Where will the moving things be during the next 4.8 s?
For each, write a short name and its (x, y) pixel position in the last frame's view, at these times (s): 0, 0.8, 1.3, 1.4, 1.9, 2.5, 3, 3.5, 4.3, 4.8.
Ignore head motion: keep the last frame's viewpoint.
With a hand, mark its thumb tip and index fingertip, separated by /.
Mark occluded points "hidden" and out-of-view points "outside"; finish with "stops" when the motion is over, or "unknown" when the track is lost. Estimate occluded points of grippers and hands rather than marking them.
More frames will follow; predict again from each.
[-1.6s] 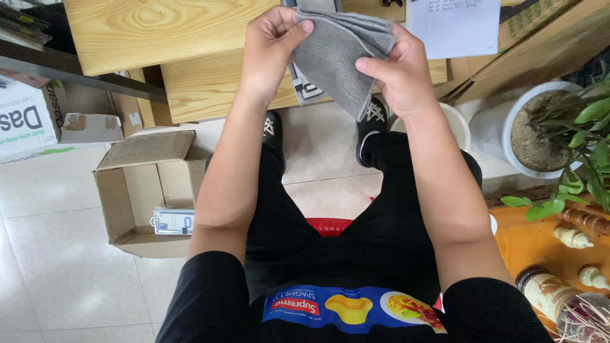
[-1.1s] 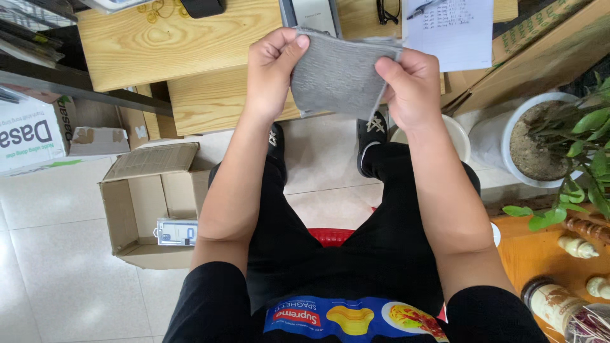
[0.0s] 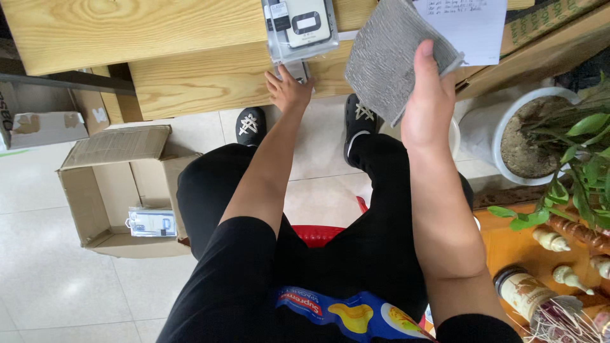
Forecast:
folded gray cleaning cloth: (393, 57) (388, 56) (387, 59) (389, 60) (417, 87) (347, 204) (329, 273) (360, 257) outside outside
black-rimmed phone case in clear IRIS package: (295, 72) (301, 83) (309, 85) (310, 84) (346, 142) (335, 181) (321, 233) (311, 264) (315, 303) (312, 322)
left hand: (316, 81)/(279, 68) (309, 111)/(284, 78) (311, 102)/(297, 97) (313, 104)/(308, 104) (347, 161)/(346, 143) (310, 186)/(346, 182) (282, 251)/(329, 249) (293, 314)/(300, 237) (309, 323)/(341, 287) outside/(336, 301)
right hand: (431, 51)/(432, 45) (414, 54)/(410, 40) (413, 52)/(397, 45) (416, 53)/(406, 40) (434, 77)/(420, 73) (322, 233)/(327, 203) (305, 321)/(295, 288) (378, 275)/(381, 243) outside outside

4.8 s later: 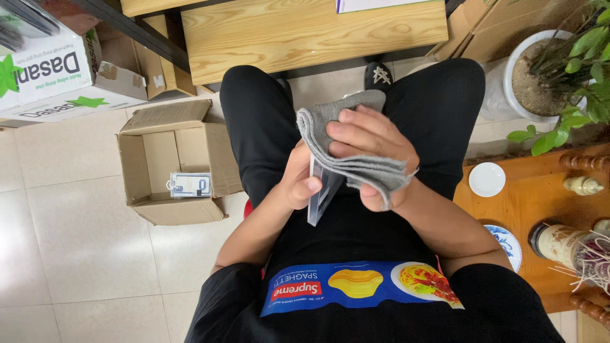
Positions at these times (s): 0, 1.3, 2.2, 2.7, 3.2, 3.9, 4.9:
folded gray cleaning cloth: (349, 143) (391, 124) (377, 147) (349, 118) (345, 113) (388, 116) (366, 140)
black-rimmed phone case in clear IRIS package: (324, 186) (344, 142) (296, 107) (299, 129) (309, 134) (323, 127) (304, 107)
left hand: (317, 188)/(344, 145) (356, 166)/(348, 126) (321, 129)/(300, 89) (341, 154)/(326, 114) (346, 156)/(329, 113) (343, 157)/(334, 111) (329, 136)/(299, 88)
right hand: (372, 199)/(330, 150) (410, 149)/(371, 100) (402, 155)/(364, 126) (334, 157)/(335, 111) (331, 140)/(327, 93) (407, 106)/(368, 92) (376, 144)/(349, 112)

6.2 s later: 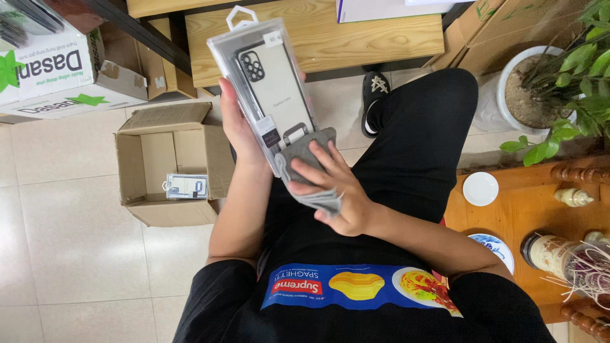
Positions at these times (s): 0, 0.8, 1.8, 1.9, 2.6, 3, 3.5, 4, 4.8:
folded gray cleaning cloth: (311, 167) (326, 124) (329, 170) (298, 174) (321, 152) (363, 145) (347, 175) (384, 107) (330, 188)
black-rimmed phone case in clear IRIS package: (267, 95) (322, 136) (262, 102) (276, 101) (271, 110) (285, 104) (288, 96) (331, 139) (291, 102)
left hand: (221, 84)/(279, 59) (294, 125)/(328, 117) (219, 96)/(254, 72) (232, 95)/(275, 82) (231, 106)/(277, 84) (244, 90)/(273, 64) (261, 95)/(244, 63) (311, 119)/(299, 74) (268, 96)/(262, 61)
right hand: (317, 222)/(288, 191) (304, 181)/(296, 138) (338, 217)/(318, 168) (307, 214)/(289, 170) (322, 183)/(318, 143) (373, 159)/(352, 120) (365, 213)/(339, 172) (397, 142)/(375, 96) (347, 229)/(319, 195)

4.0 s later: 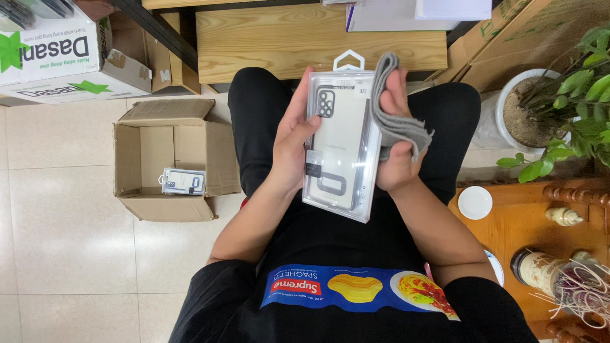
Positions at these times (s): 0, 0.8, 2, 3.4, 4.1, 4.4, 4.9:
folded gray cleaning cloth: (395, 114) (334, 191) (402, 103) (358, 126) (309, 196) (330, 161) (377, 117)
black-rimmed phone case in clear IRIS package: (338, 143) (300, 104) (344, 152) (330, 159) (291, 113) (317, 140) (338, 163)
left hand: (321, 121)/(311, 77) (278, 96)/(275, 62) (315, 128)/(365, 117) (337, 128)/(326, 88) (278, 79)/(289, 73) (306, 101)/(307, 83) (341, 129)/(336, 95)
right hand: (405, 149)/(386, 103) (349, 232)/(323, 197) (417, 125)/(406, 81) (345, 151)/(346, 106) (306, 233)/(285, 200) (321, 184)/(310, 148) (380, 119)/(363, 91)

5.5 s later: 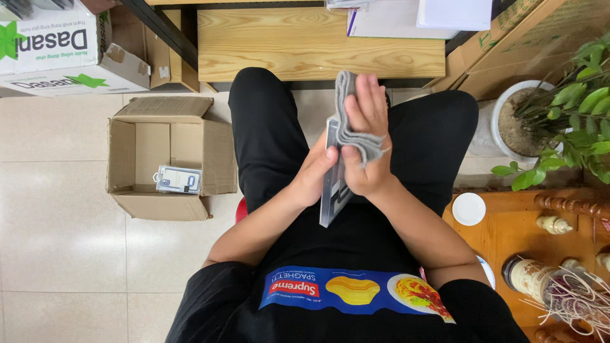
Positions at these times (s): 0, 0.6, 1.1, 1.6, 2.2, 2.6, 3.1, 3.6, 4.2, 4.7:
folded gray cleaning cloth: (355, 124) (316, 167) (337, 168) (345, 144) (343, 139) (358, 151) (310, 171) (346, 129) (385, 129) (325, 155)
black-rimmed phone case in clear IRIS package: (335, 171) (304, 114) (268, 104) (335, 169) (313, 136) (291, 119) (290, 101) (336, 159) (314, 136) (324, 140)
left hand: (338, 150)/(356, 117) (266, 100)/(321, 78) (235, 104)/(234, 52) (337, 154)/(339, 109) (292, 176)/(293, 109) (232, 143)/(235, 85) (271, 111)/(305, 72) (327, 152)/(350, 128) (275, 119)/(313, 112) (301, 139)/(321, 121)
right hand: (344, 149)/(350, 100) (299, 213)/(284, 177) (352, 166)/(326, 141) (343, 176)/(332, 124) (337, 160)/(340, 114) (368, 126)/(344, 107) (297, 218)/(284, 187) (323, 174)/(331, 122) (385, 158)/(379, 107) (307, 194)/(299, 145)

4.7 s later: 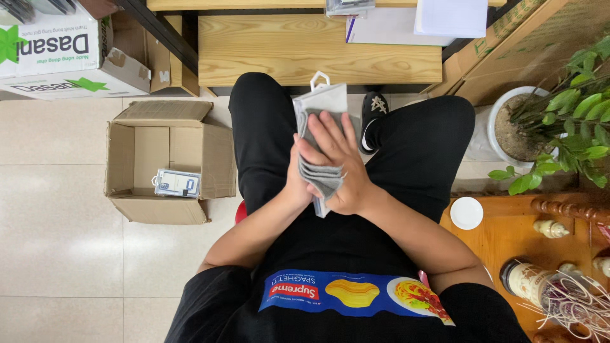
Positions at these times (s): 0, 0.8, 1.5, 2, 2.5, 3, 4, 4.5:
folded gray cleaning cloth: (324, 157) (380, 106) (340, 162) (382, 128) (354, 147) (368, 155) (383, 115) (328, 147)
black-rimmed phone case in clear IRIS package: (322, 143) (343, 169) (313, 137) (351, 185) (339, 175) (345, 198) (344, 156) (321, 130)
left hand: (300, 142)/(319, 124) (324, 168)/(340, 123) (296, 146)/(302, 103) (352, 183)/(365, 138) (330, 152)/(354, 125) (351, 174)/(367, 140) (333, 175)/(350, 116) (304, 121)/(313, 86)
right hand: (306, 195)/(298, 147) (387, 122)/(375, 87) (328, 185)/(324, 137) (376, 152)/(377, 95) (342, 199)/(329, 140) (347, 186)/(341, 132) (404, 114)/(388, 89) (313, 190)/(306, 144)

